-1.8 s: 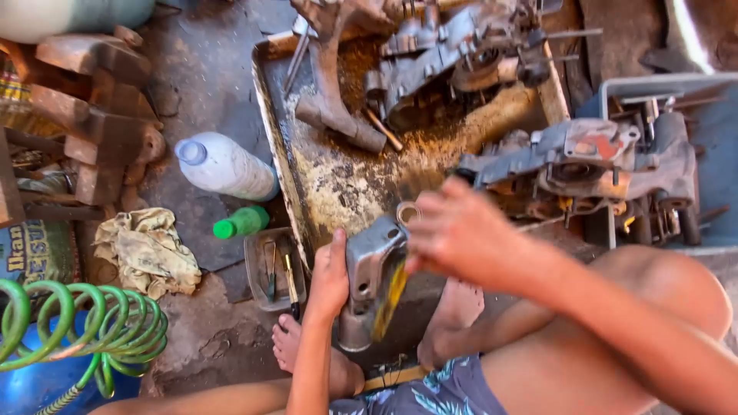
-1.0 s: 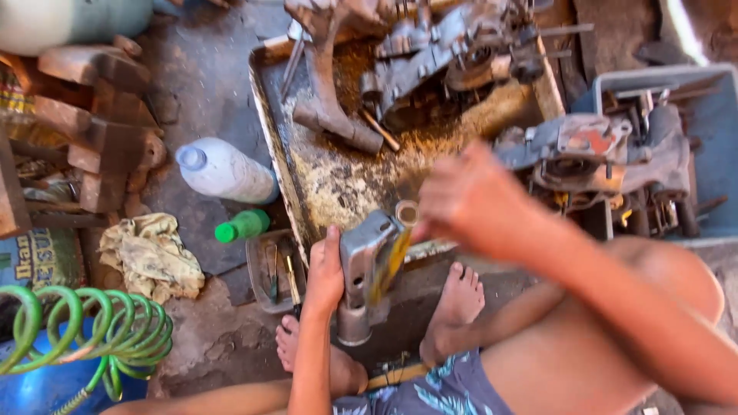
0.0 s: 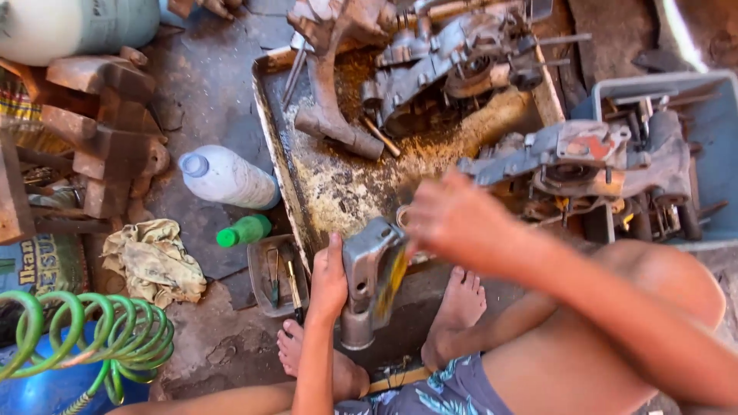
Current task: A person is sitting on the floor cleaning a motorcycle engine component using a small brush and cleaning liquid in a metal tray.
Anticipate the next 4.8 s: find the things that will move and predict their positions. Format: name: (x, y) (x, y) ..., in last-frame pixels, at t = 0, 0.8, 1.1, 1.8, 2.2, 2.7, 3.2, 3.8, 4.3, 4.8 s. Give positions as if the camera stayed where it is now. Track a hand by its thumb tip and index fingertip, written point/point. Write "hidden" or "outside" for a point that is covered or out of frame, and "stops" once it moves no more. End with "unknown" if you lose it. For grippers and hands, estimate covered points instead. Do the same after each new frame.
gray metal engine cover: (366, 280) (367, 282) (363, 282) (352, 270) (354, 283) (351, 274) (348, 272) (349, 280) (349, 272) (350, 274)
yellow wire brush: (398, 270) (397, 291) (404, 271) (409, 231) (411, 243) (398, 256) (401, 239) (391, 260) (384, 239) (394, 226)
left hand: (330, 236)/(353, 272) (331, 239)/(355, 273) (328, 240)/(350, 272) (309, 233)/(335, 265) (315, 242)/(339, 271) (310, 232)/(338, 258) (303, 235)/(331, 260) (311, 237)/(335, 266) stops
right hand: (407, 241)/(420, 231) (406, 266)/(416, 249) (413, 246)/(425, 231) (428, 203)/(446, 189) (431, 221)/(449, 212) (415, 228)/(428, 215) (423, 211)/(438, 198) (406, 232)/(417, 220) (406, 214)/(425, 203) (419, 198)/(433, 183)

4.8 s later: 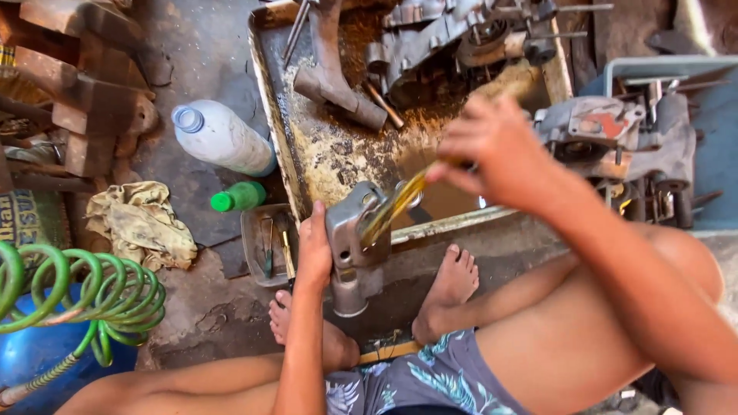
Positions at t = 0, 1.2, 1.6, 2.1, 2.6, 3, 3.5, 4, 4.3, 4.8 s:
yellow wire brush: (404, 198) (394, 232) (392, 239) (393, 251) (390, 229) (393, 219) (387, 233) (393, 229) (394, 232) (411, 187)
left hand: (316, 202)/(339, 231) (323, 203)/(347, 232) (322, 203)/(346, 231) (325, 203)/(348, 231) (327, 202)/(346, 233) (327, 206)/(351, 238) (323, 211)/(347, 244) (327, 211)/(348, 250) (332, 209)/(349, 248) (314, 209)/(338, 244)
right hand: (432, 170)/(446, 156) (419, 208)/(430, 194) (411, 211)/(425, 197) (405, 229)/(419, 212) (411, 202)/(428, 189) (418, 191)/(431, 177) (406, 208)/(417, 194) (415, 197)/(430, 188) (419, 201)/(438, 191) (437, 162)/(455, 146)

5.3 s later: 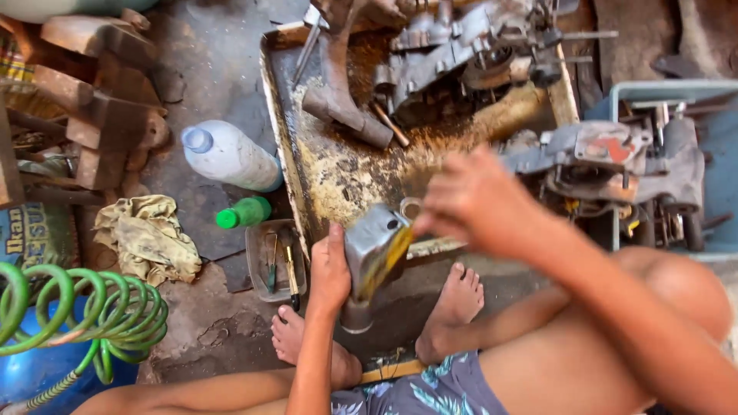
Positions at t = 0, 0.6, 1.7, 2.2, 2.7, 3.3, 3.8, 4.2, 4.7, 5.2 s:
gray metal engine cover: (368, 263) (362, 261) (347, 266) (352, 267) (352, 262) (351, 259) (352, 257) (354, 261) (353, 263) (353, 255)
yellow wire brush: (395, 250) (387, 245) (413, 190) (380, 239) (384, 211) (389, 208) (395, 223) (385, 213) (381, 212) (379, 251)
left hand: (331, 225)/(351, 260) (316, 225)/(340, 259) (300, 230)/(326, 231) (309, 221)/(337, 243) (306, 219)/(331, 238) (301, 226)/(327, 244) (299, 227)/(329, 241) (301, 227)/(331, 245) (303, 227)/(332, 245) (307, 222)/(330, 232)
right hand: (415, 223)/(435, 212) (412, 218)/(426, 205) (433, 174)/(458, 163) (398, 217)/(412, 203) (409, 197)/(425, 184) (414, 191)/(431, 181) (418, 199)/(434, 192) (414, 191)/(428, 190) (410, 195)/(427, 194) (409, 245)/(420, 234)

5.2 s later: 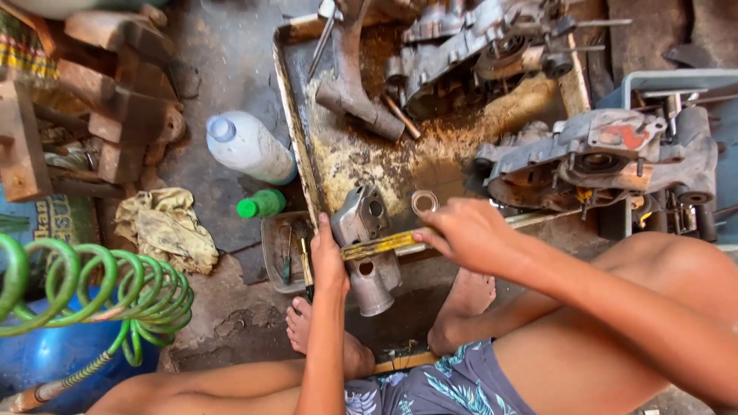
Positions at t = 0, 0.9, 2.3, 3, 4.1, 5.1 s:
gray metal engine cover: (366, 248) (356, 240) (355, 244) (349, 237) (346, 232) (359, 229)
yellow wire brush: (392, 242) (368, 241) (365, 261) (355, 263) (354, 267) (353, 236)
left hand: (322, 216)/(343, 226) (312, 222)/(342, 228) (307, 223)/(336, 238) (302, 216)/(329, 219) (292, 220)/(319, 220) (312, 212)/(338, 232)
right hand: (421, 236)/(432, 226) (390, 278)/(375, 250) (388, 300)/(374, 273) (379, 297)/(361, 272) (378, 308)/(364, 273) (372, 272)/(359, 244)

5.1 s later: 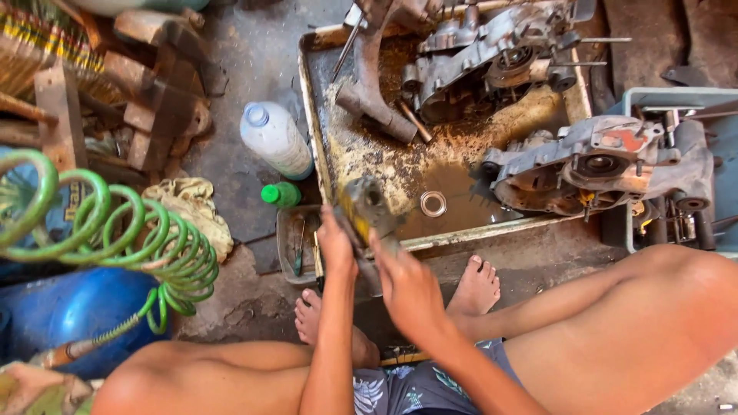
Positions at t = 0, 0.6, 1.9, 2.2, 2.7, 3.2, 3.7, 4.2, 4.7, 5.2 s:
gray metal engine cover: (367, 228) (366, 242) (337, 229) (334, 218) (334, 219) (341, 219) (330, 215) (341, 219) (334, 214) (340, 221)
yellow wire brush: (363, 229) (374, 223) (384, 239) (373, 248) (377, 242) (376, 219) (366, 246) (376, 222) (370, 242) (383, 244)
left hand: (322, 209)/(346, 230) (325, 217)/(346, 219) (286, 208)/(306, 210) (286, 201)/(305, 206) (288, 212)/(312, 207) (305, 214)/(333, 215) (298, 215)/(323, 218) (300, 214)/(330, 220) (298, 215)/(326, 220) (287, 214)/(313, 233)
right hand: (379, 264)/(368, 237) (385, 255)/(377, 227) (400, 276)/(390, 252) (391, 282)/(379, 260) (388, 276)/(381, 254) (382, 239)/(380, 228) (370, 268)/(365, 259) (382, 239)/(379, 230) (376, 266)/(371, 254) (397, 287)/(388, 257)

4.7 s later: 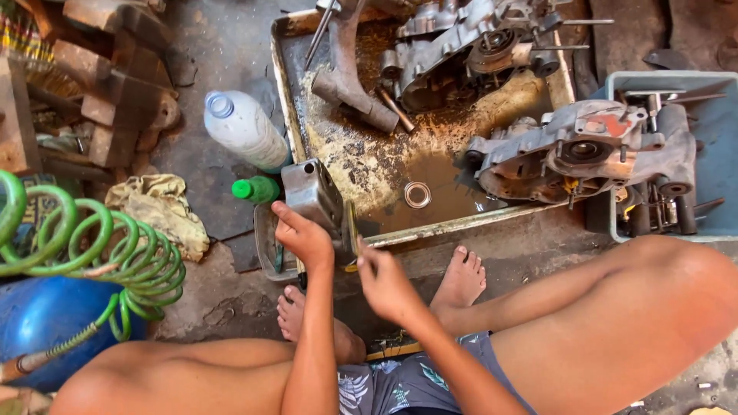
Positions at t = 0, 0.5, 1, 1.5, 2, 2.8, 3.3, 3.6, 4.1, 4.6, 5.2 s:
gray metal engine cover: (317, 207) (323, 214) (324, 216) (320, 215) (323, 219) (336, 220) (349, 228) (349, 221) (352, 222) (346, 228) (350, 228)
yellow wire brush: (355, 235) (368, 236) (369, 229) (372, 260) (364, 238) (357, 263) (376, 237) (371, 233) (369, 204) (373, 248) (363, 214)
left hand: (278, 210)/(309, 214) (267, 209)/(295, 228) (269, 212)/(300, 204) (264, 213)/(291, 203) (271, 214)/(299, 208) (282, 211)/(314, 213) (315, 196)/(326, 197) (333, 201)/(338, 196) (332, 201)/(342, 197) (326, 201)/(345, 221) (323, 201)/(347, 221)
right hand: (362, 260)/(356, 247) (383, 280)/(374, 250) (388, 275)/(382, 236) (395, 313)/(388, 263) (382, 284)/(377, 243) (387, 303)/(371, 265) (400, 278)/(384, 252) (388, 276)/(378, 244) (383, 248)/(377, 216) (389, 296)/(382, 259) (382, 262)/(372, 223)

